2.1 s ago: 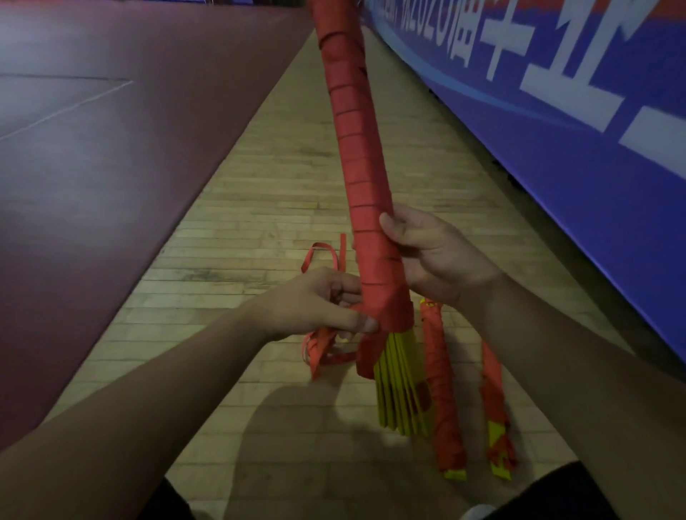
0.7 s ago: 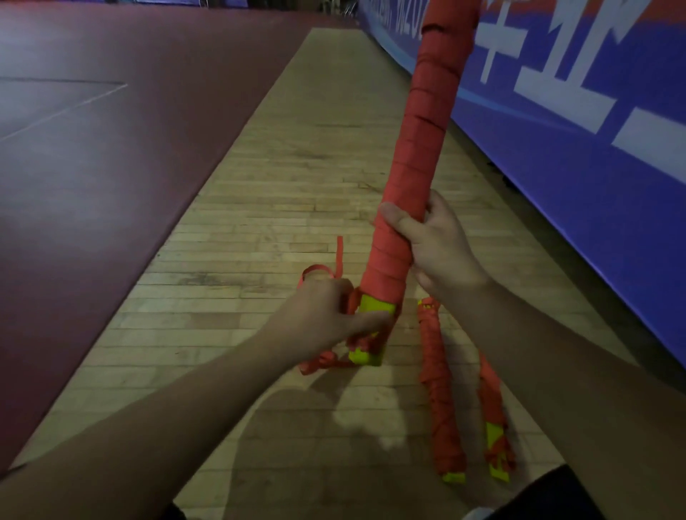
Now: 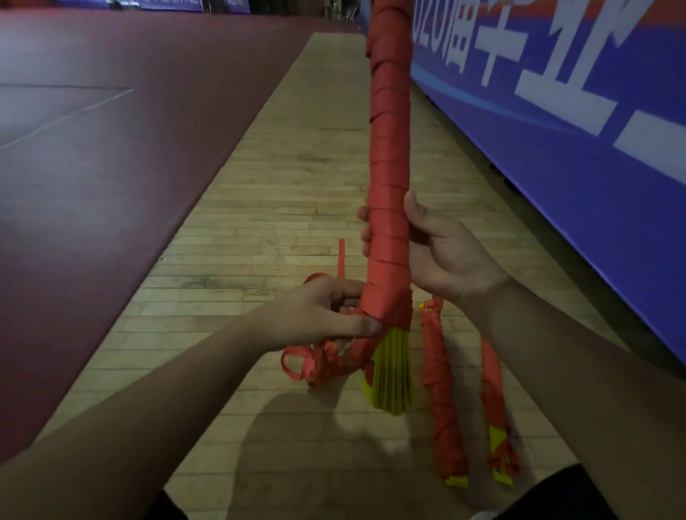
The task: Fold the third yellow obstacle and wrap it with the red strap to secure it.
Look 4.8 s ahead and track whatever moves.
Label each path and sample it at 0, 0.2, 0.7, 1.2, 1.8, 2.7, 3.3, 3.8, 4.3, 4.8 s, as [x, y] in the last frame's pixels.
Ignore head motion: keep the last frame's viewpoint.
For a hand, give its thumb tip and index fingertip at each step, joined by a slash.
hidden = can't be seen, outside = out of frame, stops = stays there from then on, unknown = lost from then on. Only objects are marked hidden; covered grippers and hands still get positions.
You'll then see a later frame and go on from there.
yellow slat bundle wrapped in red strap: [389, 188] [393, 183] [390, 192] [404, 177] [389, 175] [400, 170] [401, 169] [421, 168] [410, 176] [371, 185]
left hand: [380, 326]/[382, 316] [359, 328]/[347, 333] [377, 322]/[376, 316] [368, 338]/[342, 342] [364, 330]/[367, 323] [378, 319]/[370, 311] [363, 321]/[345, 330] [356, 315]/[362, 294] [362, 335]/[347, 343] [363, 339]/[364, 324]
right hand: [400, 195]/[366, 201] [393, 210]/[376, 200] [398, 193]/[401, 192] [386, 224]/[378, 205] [397, 207]/[357, 200] [404, 188]/[407, 182] [380, 228]/[377, 198] [408, 192]/[392, 176] [376, 232]/[381, 217] [380, 207]/[358, 202]

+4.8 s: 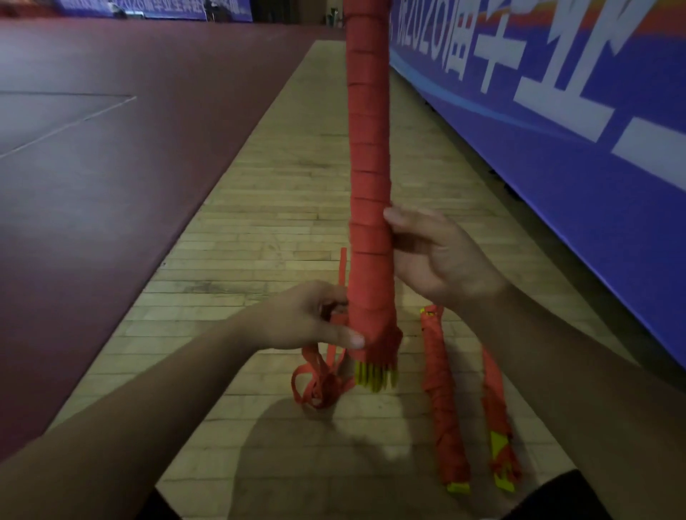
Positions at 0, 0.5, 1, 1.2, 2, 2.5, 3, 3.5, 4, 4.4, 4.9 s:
yellow slat bundle wrapped in red strap: [371, 193] [365, 195] [378, 201] [378, 209] [365, 224] [383, 229] [373, 234] [371, 249] [367, 249] [361, 256] [360, 260]
left hand: [363, 344]/[364, 330] [351, 319]/[346, 319] [341, 314]/[353, 294] [341, 316]/[349, 305] [340, 347]/[351, 331] [346, 312]/[351, 323] [360, 323]/[364, 307] [359, 333]/[358, 329] [366, 298]/[356, 298] [345, 318]/[346, 318] [361, 309]/[359, 298]
right hand: [380, 215]/[358, 210] [362, 245]/[365, 226] [376, 222]/[360, 212] [372, 236]/[363, 217] [366, 237]/[335, 222] [364, 246]/[371, 214] [377, 218]/[366, 214] [372, 230]/[353, 219] [351, 239]/[377, 220] [357, 271]/[344, 243] [344, 252]/[352, 232]

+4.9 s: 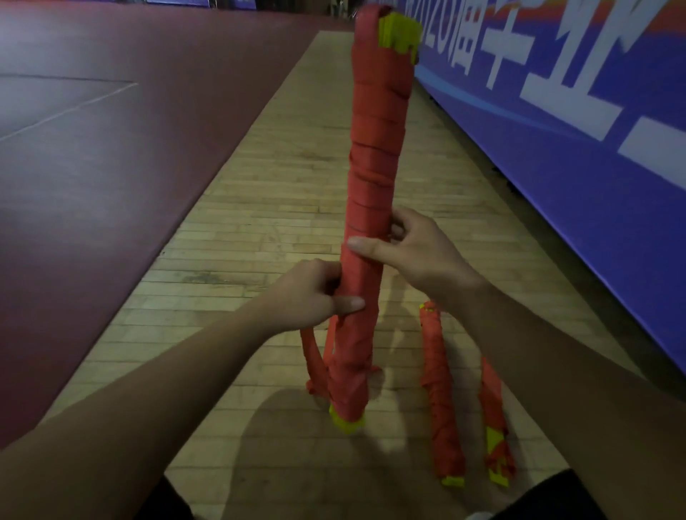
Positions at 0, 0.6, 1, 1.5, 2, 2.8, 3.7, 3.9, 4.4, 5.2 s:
yellow slat bundle wrapped in red strap: [364, 252] [364, 261] [359, 279] [373, 268] [362, 284] [358, 299] [363, 303] [368, 306] [360, 290] [356, 265]
left hand: [363, 301]/[362, 291] [380, 303]/[346, 301] [351, 328]/[347, 330] [387, 298]/[354, 296] [350, 315]/[352, 309] [356, 334]/[356, 321] [358, 337]/[357, 326] [354, 324]/[347, 314] [374, 283]/[366, 275] [321, 232]/[318, 248]
right hand: [349, 243]/[356, 224] [345, 246]/[365, 239] [364, 260]/[347, 238] [355, 242]/[383, 227] [349, 265]/[350, 232] [361, 276]/[348, 243] [366, 281]/[347, 244] [356, 266]/[356, 230] [339, 239]/[358, 211] [352, 268]/[355, 263]

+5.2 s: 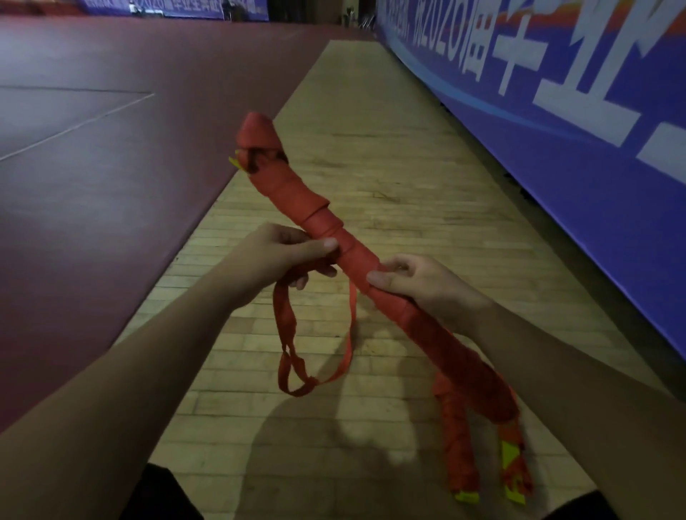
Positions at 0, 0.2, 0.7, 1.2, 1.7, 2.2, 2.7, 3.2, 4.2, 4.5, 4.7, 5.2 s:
yellow slat bundle wrapped in red strap: [370, 276] [365, 290] [359, 285] [360, 306] [357, 277] [371, 299] [348, 275] [360, 271] [371, 263] [354, 268] [342, 252] [359, 245]
left hand: [336, 242]/[332, 258] [337, 230]/[333, 248] [319, 216]/[325, 244] [337, 230]/[331, 257] [309, 220]/[315, 247] [352, 255]/[340, 275] [332, 242]/[341, 251] [323, 245]/[323, 250] [357, 256]/[347, 261] [341, 246]/[340, 256] [329, 247]/[335, 244] [359, 241]/[345, 258]
right hand: [366, 278]/[369, 273] [344, 309]/[365, 278] [347, 286]/[349, 278] [329, 301]/[367, 282] [352, 286]/[345, 276] [341, 294]/[367, 274] [350, 300]/[338, 297] [344, 279]/[362, 276] [347, 286]/[375, 265] [351, 272]/[360, 262] [361, 279]/[344, 288] [354, 278]/[372, 244]

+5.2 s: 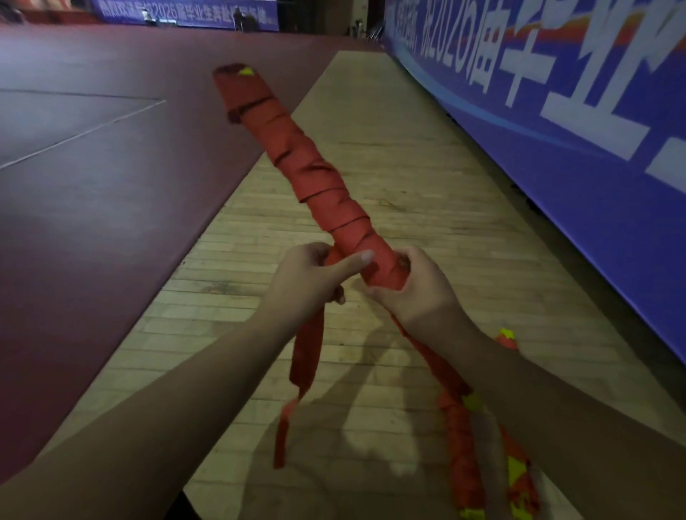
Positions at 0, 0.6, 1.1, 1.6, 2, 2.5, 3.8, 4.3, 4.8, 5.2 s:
yellow slat bundle wrapped in red strap: [370, 255] [334, 238] [350, 242] [338, 235] [362, 234] [338, 246] [346, 261] [324, 230] [363, 258] [345, 255]
left hand: [370, 251]/[355, 268] [335, 239]/[338, 253] [366, 249]/[353, 260] [339, 245]/[343, 252] [358, 249]/[353, 264] [335, 253]/[333, 261] [339, 239]/[330, 261] [322, 230]/[329, 240] [333, 251]/[338, 256] [340, 244]/[342, 255]
right hand: [364, 288]/[382, 255] [355, 295]/[350, 277] [353, 296]/[379, 268] [352, 294]/[340, 294] [362, 283]/[390, 270] [360, 285]/[345, 291] [339, 291]/[362, 287] [356, 262]/[340, 281] [352, 285]/[378, 275] [356, 261]/[364, 270]

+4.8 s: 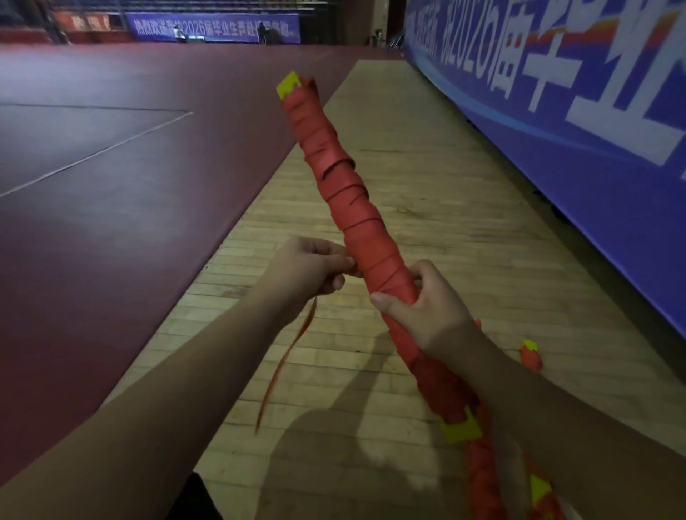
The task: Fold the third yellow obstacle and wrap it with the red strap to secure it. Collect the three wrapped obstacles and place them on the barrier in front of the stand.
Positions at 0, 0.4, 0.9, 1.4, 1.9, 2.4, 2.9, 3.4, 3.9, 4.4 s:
yellow slat bundle wrapped in red strap: [381, 266] [363, 262] [373, 242] [360, 260] [395, 285] [418, 304] [486, 305] [461, 359] [446, 410] [451, 415]
thin yellow slat bundle wrapped in red strap: [536, 456] [536, 456] [536, 456] [536, 456] [536, 456] [536, 456] [536, 456] [536, 456] [534, 432] [490, 419]
left hand: [351, 259]/[356, 264] [359, 252]/[360, 263] [363, 263]/[362, 258] [354, 262]/[358, 247] [359, 274]/[362, 278] [400, 267]/[397, 286] [466, 280]/[469, 287] [466, 354]/[463, 350] [450, 407]/[445, 405] [458, 410]/[448, 408]
right hand: [370, 292]/[396, 283] [374, 269]/[382, 278] [377, 299]/[383, 282] [377, 273]/[366, 290] [373, 308]/[385, 283] [416, 287]/[425, 295] [457, 310]/[501, 298] [496, 356]/[494, 362] [524, 444]/[536, 453] [493, 435]/[491, 424]

